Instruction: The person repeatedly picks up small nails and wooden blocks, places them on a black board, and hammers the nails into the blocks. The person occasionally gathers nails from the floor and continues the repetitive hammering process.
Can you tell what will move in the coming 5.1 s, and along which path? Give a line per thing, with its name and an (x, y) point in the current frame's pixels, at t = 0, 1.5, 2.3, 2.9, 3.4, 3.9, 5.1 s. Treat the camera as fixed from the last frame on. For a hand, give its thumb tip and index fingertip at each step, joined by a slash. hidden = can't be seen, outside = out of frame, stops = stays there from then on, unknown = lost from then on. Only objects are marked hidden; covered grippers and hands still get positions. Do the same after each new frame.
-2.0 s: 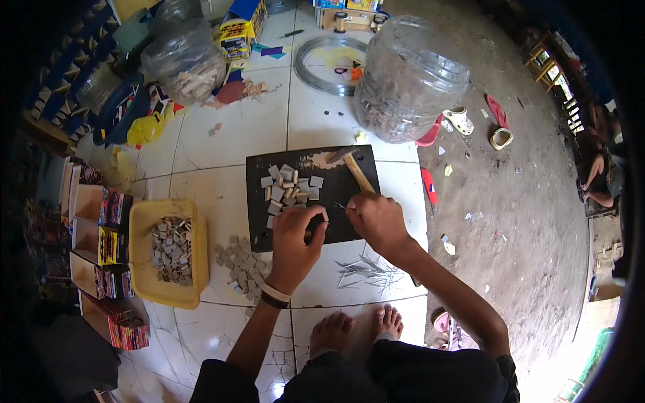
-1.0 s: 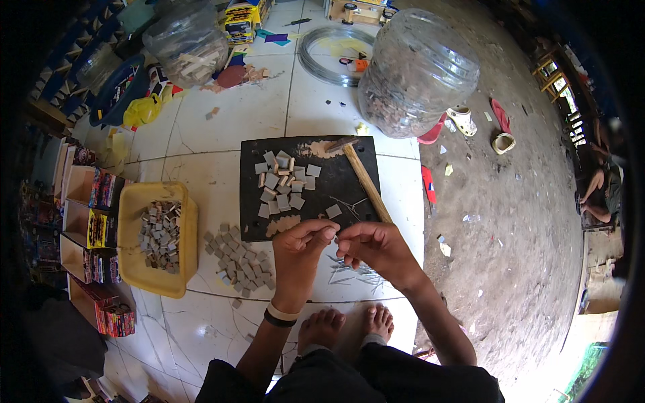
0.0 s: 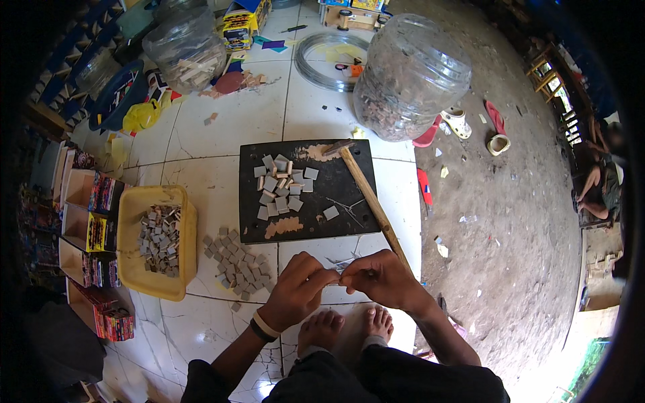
wooden-handled hammer: (368, 192) (368, 192) (368, 192) (368, 192) (368, 192) (368, 192) (378, 245)
thin wire nail: (340, 279) (334, 301) (316, 216) hidden hidden hidden hidden
left hand: (324, 281)/(335, 275) (324, 303)/(323, 299) (305, 222)/(310, 211) (313, 212)/(312, 203) (314, 212)/(313, 205) (319, 216)/(320, 209) (321, 220)/(323, 213)
right hand: (346, 280)/(339, 279) (344, 301)/(339, 300) (331, 223)/(327, 209) (324, 225)/(322, 218) (323, 224)/(323, 216) (324, 224)/(324, 216) (403, 287)/(385, 253)

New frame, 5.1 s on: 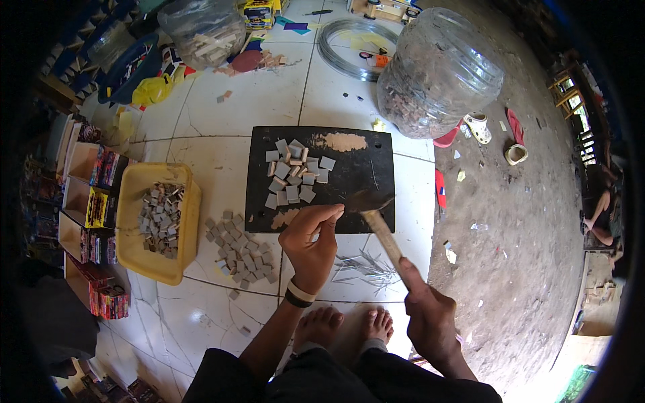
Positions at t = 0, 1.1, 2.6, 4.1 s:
wooden-handled hammer: (392, 249) (377, 249) (387, 176) (383, 183)
left hand: (333, 213)/(336, 206) (331, 214)/(307, 182) (183, 217)/(176, 201) (338, 218)/(333, 186)
right hand: (411, 294)/(399, 257) (405, 295)/(392, 257) (397, 200)/(396, 173) (363, 209)/(364, 202)

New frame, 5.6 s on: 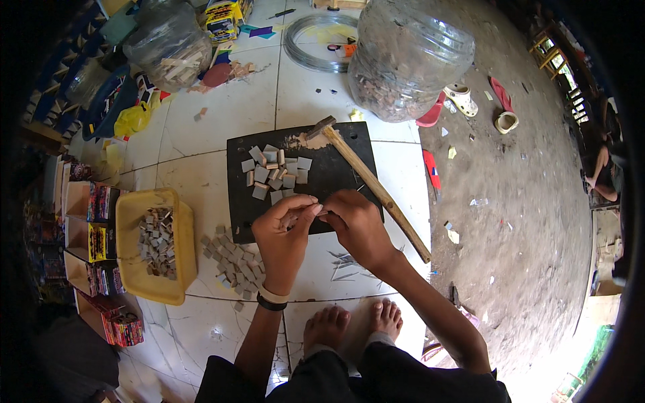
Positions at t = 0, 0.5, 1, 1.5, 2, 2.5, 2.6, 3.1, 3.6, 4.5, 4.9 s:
wooden-handled hammer: (367, 175) (367, 175) (367, 175) (387, 209) (395, 242) (382, 243) (395, 241) (384, 241) (374, 171) (368, 168) (368, 168)
small grey-faced wooden block: hidden hidden hidden (277, 213) (277, 213) (277, 213) (277, 213) (277, 213) (277, 213) (323, 210) (325, 209)
thin wire nail: hidden hidden hidden hidden hidden hidden hidden hidden hidden (353, 176) (355, 205)
left hand: (315, 206)/(313, 198) (318, 209)/(315, 202) (320, 211)/(319, 206) (322, 211)/(322, 205) (319, 213)/(319, 206) (320, 213)/(320, 206) (320, 213)/(320, 207) (318, 214)/(317, 207) (191, 241)/(181, 229) (322, 215)/(322, 205) (326, 217)/(320, 203)
right hand: (325, 217)/(325, 212) (325, 216)/(327, 212) (380, 205)/(390, 181) (441, 282)/(431, 247) (434, 311)/(425, 278) (435, 309)/(421, 277) (432, 309)/(422, 277) (434, 301)/(421, 270) (404, 226)/(398, 197) (360, 188)/(356, 180) (357, 206)/(350, 196)

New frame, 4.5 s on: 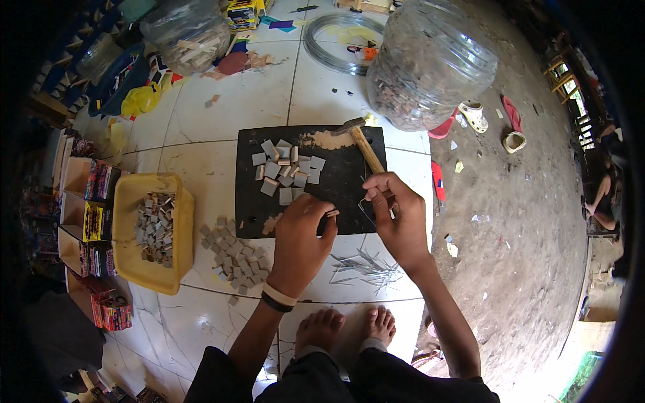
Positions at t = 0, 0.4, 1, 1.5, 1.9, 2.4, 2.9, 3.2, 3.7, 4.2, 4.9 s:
wooden-handled hammer: (378, 172) (378, 172) (378, 172) (378, 172) (378, 172) (378, 172) (378, 172) (378, 172) (378, 172) (378, 172) (414, 257)
small grey-faced wooden block: (332, 213) (333, 211) (345, 220) (340, 209) hidden hidden hidden hidden hidden hidden hidden
small grey-faced wooden block: hidden hidden hidden hidden hidden (304, 206) (344, 212) (345, 213) stops
thin wire nail: (365, 181) (363, 210) (368, 225) (365, 242) (364, 260) (366, 242) (356, 205) (356, 207) hidden hidden hidden
left hand: (329, 217)/(330, 207) (332, 220)/(328, 204) (341, 227)/(343, 212) (345, 215)/(348, 200) (323, 187)/(316, 168) (306, 214)/(306, 198) (341, 217)/(341, 209) (342, 217)/(342, 211) (344, 216)/(345, 199) (344, 216)/(338, 193) (346, 215)/(336, 188)
right hand: (370, 194)/(367, 185) (366, 212)/(360, 201) (374, 218)/(366, 202) (370, 231)/(361, 221) (374, 258)/(361, 249) (375, 242)/(369, 231) (356, 207)/(356, 202) (355, 207)/(354, 203) (355, 212)/(356, 209) (379, 210)/(393, 180) (437, 329)/(437, 293)

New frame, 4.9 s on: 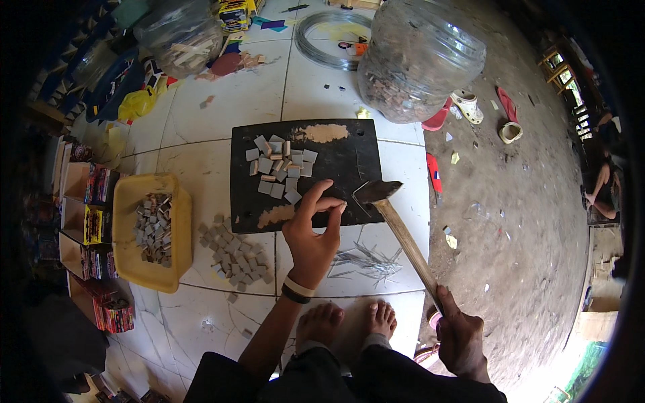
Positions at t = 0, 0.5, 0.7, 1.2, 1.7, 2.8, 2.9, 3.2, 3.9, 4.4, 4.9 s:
wooden-handled hammer: (410, 247) (394, 246) (387, 248) (386, 248) (407, 252) (401, 263) (400, 267) (408, 227) (367, 170) stops
small grey-faced wooden block: (292, 196) (292, 196) (292, 196) (292, 196) (292, 196) (292, 196) (292, 196) (292, 196) (293, 197) (330, 207) (332, 205)
left hand: (340, 207)/(329, 181) (339, 205)/(329, 179) (338, 206)/(332, 184) (343, 206)/(345, 200) (338, 207)/(341, 201) (338, 213)/(340, 205) (338, 213)/(340, 205) (331, 211)/(333, 203) (293, 207)/(285, 194) (321, 213)/(320, 201) (327, 222)/(323, 201)
right hand: (437, 320)/(435, 283) (422, 308)/(419, 272) (414, 307)/(410, 273) (414, 308)/(410, 274) (429, 317)/(426, 285) (426, 319)/(420, 289) (426, 319)/(420, 290) (427, 287)/(426, 251) (371, 217)/(373, 210) (367, 212)/(370, 210) (357, 221)/(356, 221)

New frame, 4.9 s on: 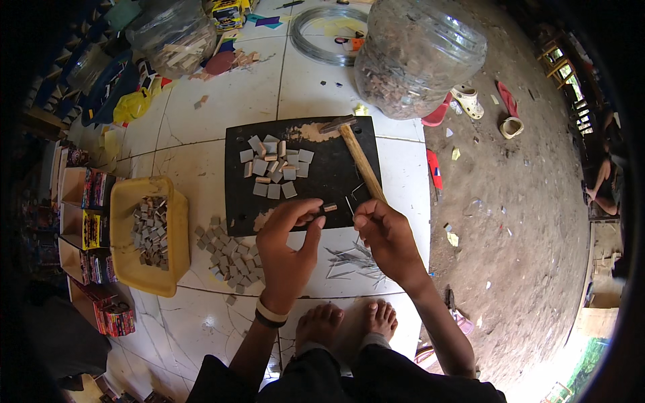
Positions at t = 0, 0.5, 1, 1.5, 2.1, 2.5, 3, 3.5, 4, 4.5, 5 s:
wooden-handled hammer: (365, 167) (365, 167) (365, 167) (365, 167) (367, 173) (367, 174) (368, 173) (399, 203) (386, 241) (404, 247) (390, 244)
thin wire nail: (350, 205) (343, 239) (347, 240) (351, 245) hidden hidden hidden hidden hidden hidden hidden
left hand: (325, 224)/(320, 202) (336, 241)/(336, 225) (325, 242)/(339, 233) (332, 248)/(342, 242) (328, 197)/(327, 191) (329, 197)/(330, 194) (327, 198)/(329, 195) (328, 201)/(332, 196) stops
right hand: (355, 222)/(355, 222) (350, 236)/(353, 226) (354, 243)/(361, 227) (353, 248)/(360, 236) (389, 231)/(397, 216) (386, 233)/(399, 211) (389, 232)/(397, 206) (418, 289)/(422, 248) (425, 311)/(419, 278) (423, 312)/(425, 284) (420, 309)/(416, 279)

